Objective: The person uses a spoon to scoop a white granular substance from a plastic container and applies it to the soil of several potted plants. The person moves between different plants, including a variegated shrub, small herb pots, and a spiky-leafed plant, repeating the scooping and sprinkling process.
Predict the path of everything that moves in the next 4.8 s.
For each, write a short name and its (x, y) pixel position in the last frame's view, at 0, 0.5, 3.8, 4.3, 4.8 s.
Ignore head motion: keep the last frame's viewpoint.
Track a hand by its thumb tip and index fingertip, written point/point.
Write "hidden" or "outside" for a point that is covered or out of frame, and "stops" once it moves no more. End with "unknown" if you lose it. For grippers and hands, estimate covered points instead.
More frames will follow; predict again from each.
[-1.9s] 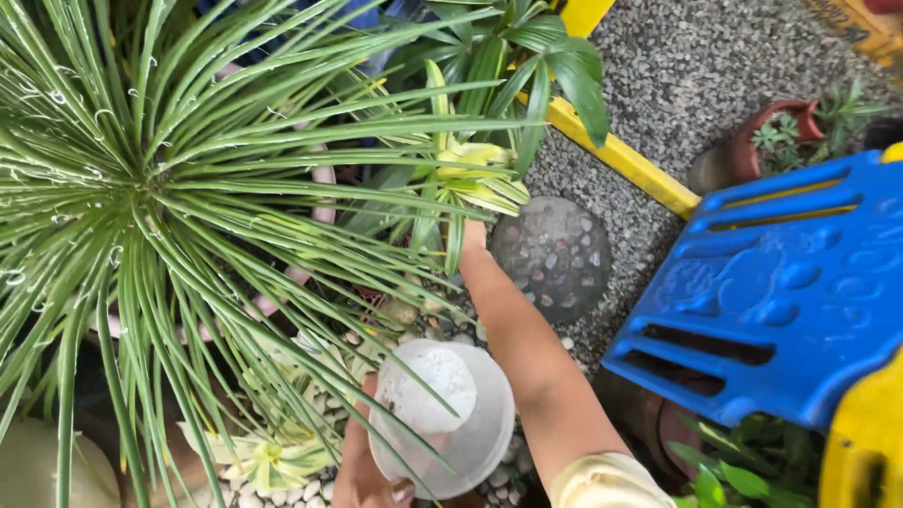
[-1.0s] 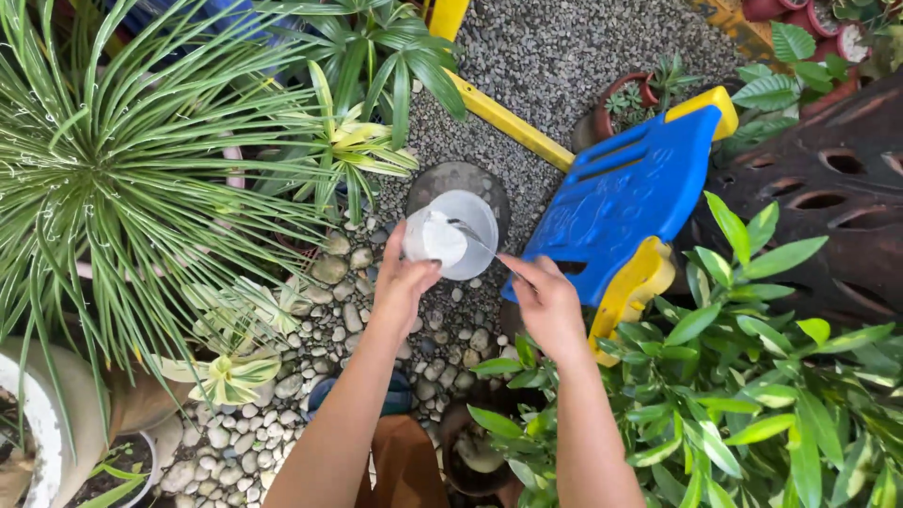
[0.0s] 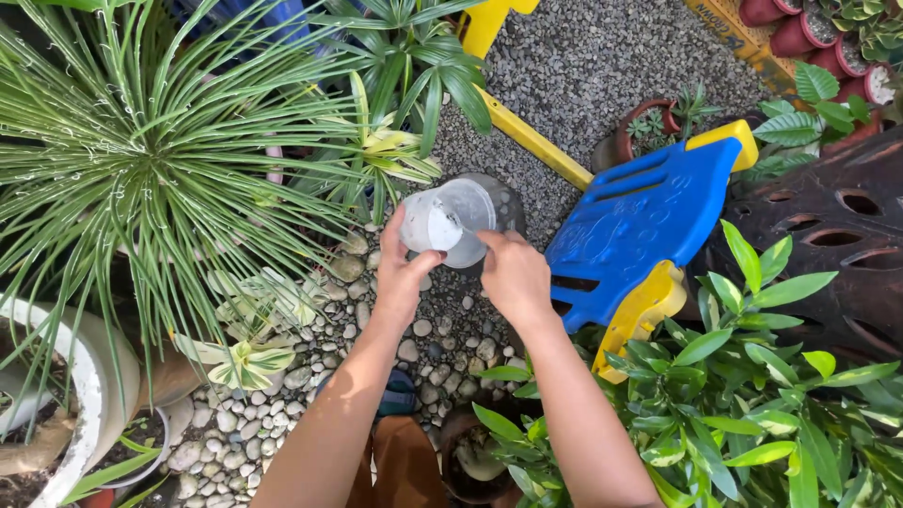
clear plastic container of white granules: (449, 223) (427, 215) hidden (424, 196) (443, 192)
left hand: (437, 256)/(403, 205) (408, 249)/(381, 207) unknown
right hand: (494, 256)/(482, 235) (505, 260)/(492, 243) (415, 136)/(412, 125) (416, 140)/(414, 135) (458, 166)/(452, 161)

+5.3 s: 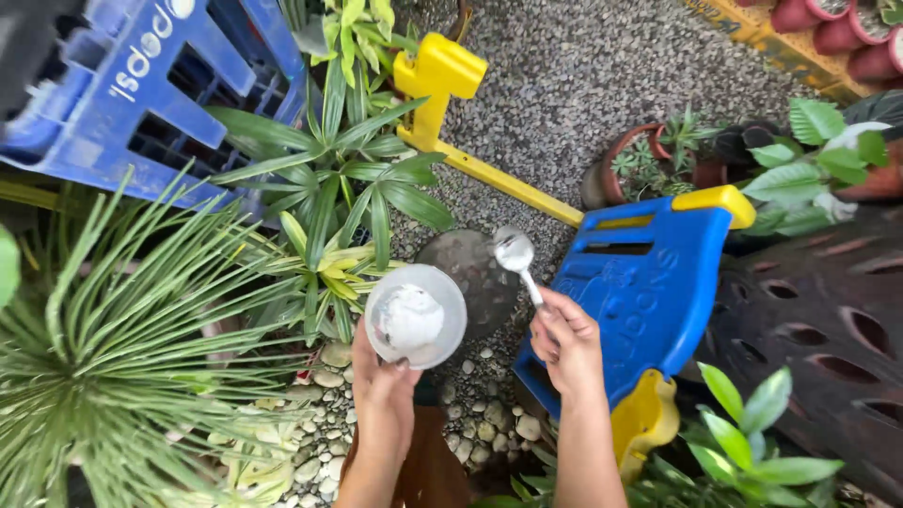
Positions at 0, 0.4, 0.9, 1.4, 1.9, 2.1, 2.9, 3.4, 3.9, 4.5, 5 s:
clear plastic container of white granules: (415, 316) (397, 334) (384, 414) (383, 425) (383, 435) (377, 451) (360, 444) (330, 403) (323, 286) outside outside
metal spoon: (525, 274) (413, 353) (391, 420) (406, 429) (424, 485) outside outside (396, 441) (379, 327) outside outside
left hand: (404, 368)/(371, 312) (369, 403)/(334, 330) (366, 487)/(316, 393) outside/(305, 401) outside/(291, 415) outside/(285, 426) outside/(252, 423) outside/(228, 388) (265, 387)/(227, 266) (527, 25)/outside outside
right hand: (549, 309)/(542, 289) (468, 396)/(443, 371) (454, 445)/(433, 420) (474, 459)/(444, 434) outside outside outside (495, 496)/(461, 458) (469, 377)/(442, 338) outside outside

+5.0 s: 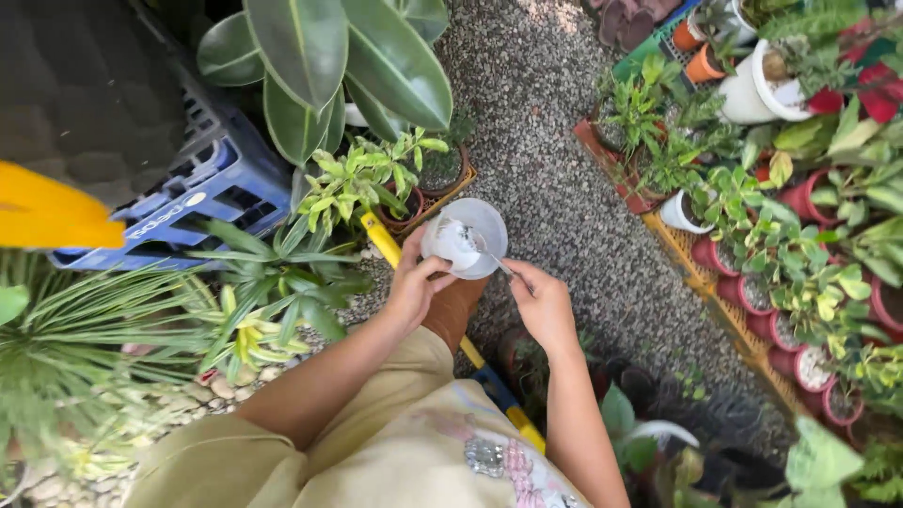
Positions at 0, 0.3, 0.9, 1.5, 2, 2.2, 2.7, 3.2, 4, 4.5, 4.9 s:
clear plastic container of white granules: (464, 238) (514, 152) (520, 115) (539, 178) (514, 197) (518, 196) (511, 194) (508, 192) (514, 191) (513, 188) (513, 184)
metal spoon: (488, 253) (540, 151) (550, 103) (521, 145) (468, 173) (469, 166) (472, 173) (464, 172) (466, 176) (477, 164) (477, 163)
left hand: (441, 263)/(426, 225) (500, 173)/(477, 147) (518, 135)/(484, 124) (549, 195)/(512, 194) (525, 213)/(491, 211) (527, 213)/(494, 211) (523, 211)/(490, 208) (519, 208)/(486, 207) (527, 207)/(493, 204) (525, 203)/(492, 201) (524, 200)/(491, 195)
right hand: (513, 279)/(506, 261) (565, 168)/(556, 155) (575, 110)/(562, 103) (539, 142)/(531, 144) (478, 172)/(468, 173) (482, 168)/(469, 168) (486, 168)/(472, 171) (473, 169)/(465, 169) (480, 173)/(473, 172) (490, 162)/(482, 160) (485, 168)/(474, 167)

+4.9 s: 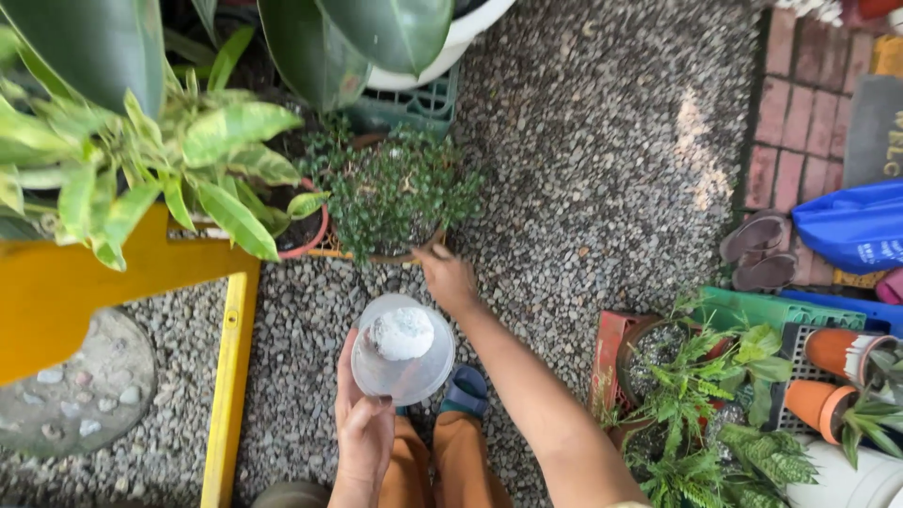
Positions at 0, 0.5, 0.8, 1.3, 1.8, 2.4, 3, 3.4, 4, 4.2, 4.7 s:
clear plastic container of white granules: (402, 349) (408, 332) (400, 335) (397, 335) (389, 334) (386, 338) (392, 339) (400, 336) (403, 344) (399, 343) (406, 353)
metal spoon: (422, 244) (400, 258) (408, 255) (418, 244) hidden hidden hidden hidden hidden hidden hidden
left hand: (378, 404)/(357, 328) (385, 384)/(364, 311) (377, 384)/(358, 316) (374, 389)/(354, 317) (365, 387)/(345, 318) (362, 389)/(346, 322) (367, 390)/(349, 326) (373, 386)/(356, 324) (378, 391)/(359, 325) (375, 394)/(357, 329) (380, 409)/(364, 339)
right hand: (427, 261)/(415, 245) (409, 285)/(404, 261) (419, 274)/(409, 257) (426, 254)/(418, 243) (446, 222)/(448, 225) (430, 204)/(431, 173) (439, 196)/(438, 176) (440, 197)/(433, 173) (430, 206)/(427, 182) (433, 200)/(428, 178) (462, 223)/(459, 226)

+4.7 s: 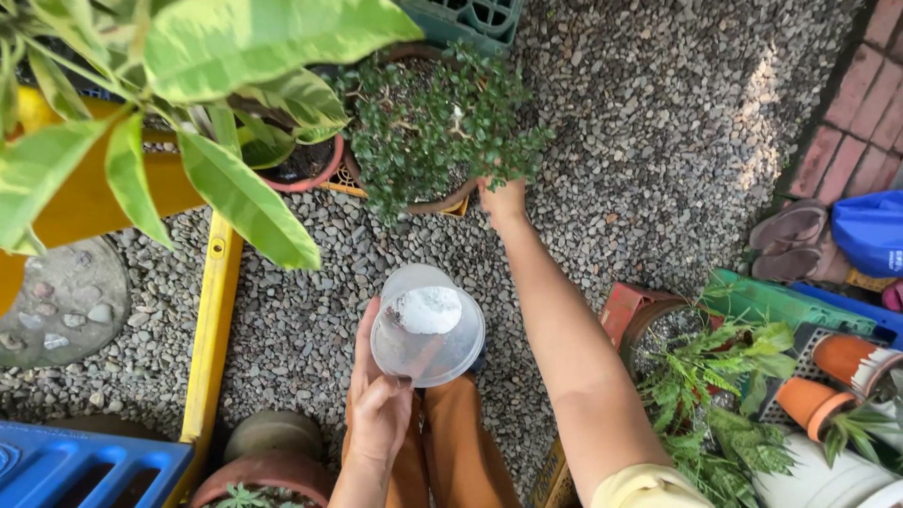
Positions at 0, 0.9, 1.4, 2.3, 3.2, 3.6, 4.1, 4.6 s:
clear plastic container of white granules: (426, 326) (444, 356) (437, 349) (451, 350) (433, 306) (449, 286) (446, 287) (415, 285)
metal spoon: hidden (459, 190) (421, 185) (492, 177) (494, 201) (468, 284) (466, 279) (483, 226)
left hand: (394, 390)/(377, 300) (415, 416)/(395, 325) (411, 411)/(390, 326) (423, 411)/(402, 321) (409, 353)/(384, 283) (432, 328)/(401, 265) (433, 330)/(396, 270) (400, 326)/(370, 272)
right hand: (487, 169)/(484, 172) (467, 213)/(461, 199) (433, 204)/(427, 191) (496, 183)/(492, 179) (515, 236)/(510, 219) (516, 309)/(496, 290) (504, 301)/(490, 285) (519, 254)/(507, 235)

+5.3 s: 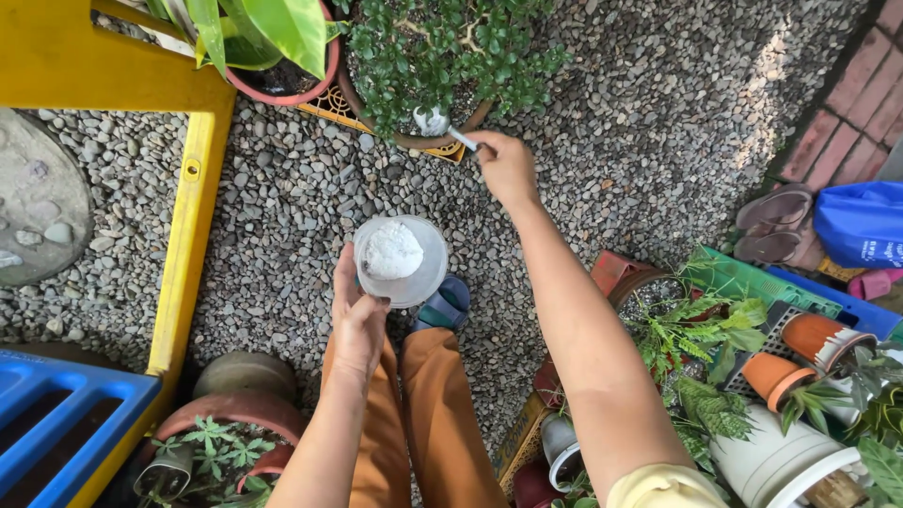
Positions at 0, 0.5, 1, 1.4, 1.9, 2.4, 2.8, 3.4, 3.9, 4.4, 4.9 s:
clear plastic container of white granules: (399, 261) (402, 266) (409, 262) (414, 262) (410, 263) (411, 253) (396, 264) (349, 317) (297, 300) (270, 268) (286, 266)
metal spoon: (450, 130) (437, 134) (457, 132) (441, 117) (471, 116) (488, 116) (459, 172) (316, 99) (304, 105) (290, 99) (303, 95)
left hand: (374, 298)/(348, 242) (381, 307)/(355, 245) (383, 305)/(360, 239) (386, 304)/(364, 237) (381, 304)/(359, 236) (381, 299)/(360, 229) (366, 320)/(338, 243) (337, 387)/(295, 302) (294, 377)/(239, 289) (277, 341)/(215, 270) (293, 336)/(229, 275)
right hand: (479, 152)/(466, 138) (471, 166)/(451, 141) (486, 171)/(466, 142) (469, 145)/(450, 122) (499, 149)/(480, 123) (513, 153)/(497, 124) (488, 202)/(477, 182) (357, 134)/(322, 97) (344, 128)/(315, 104) (332, 152)/(305, 105) (346, 163)/(321, 105)

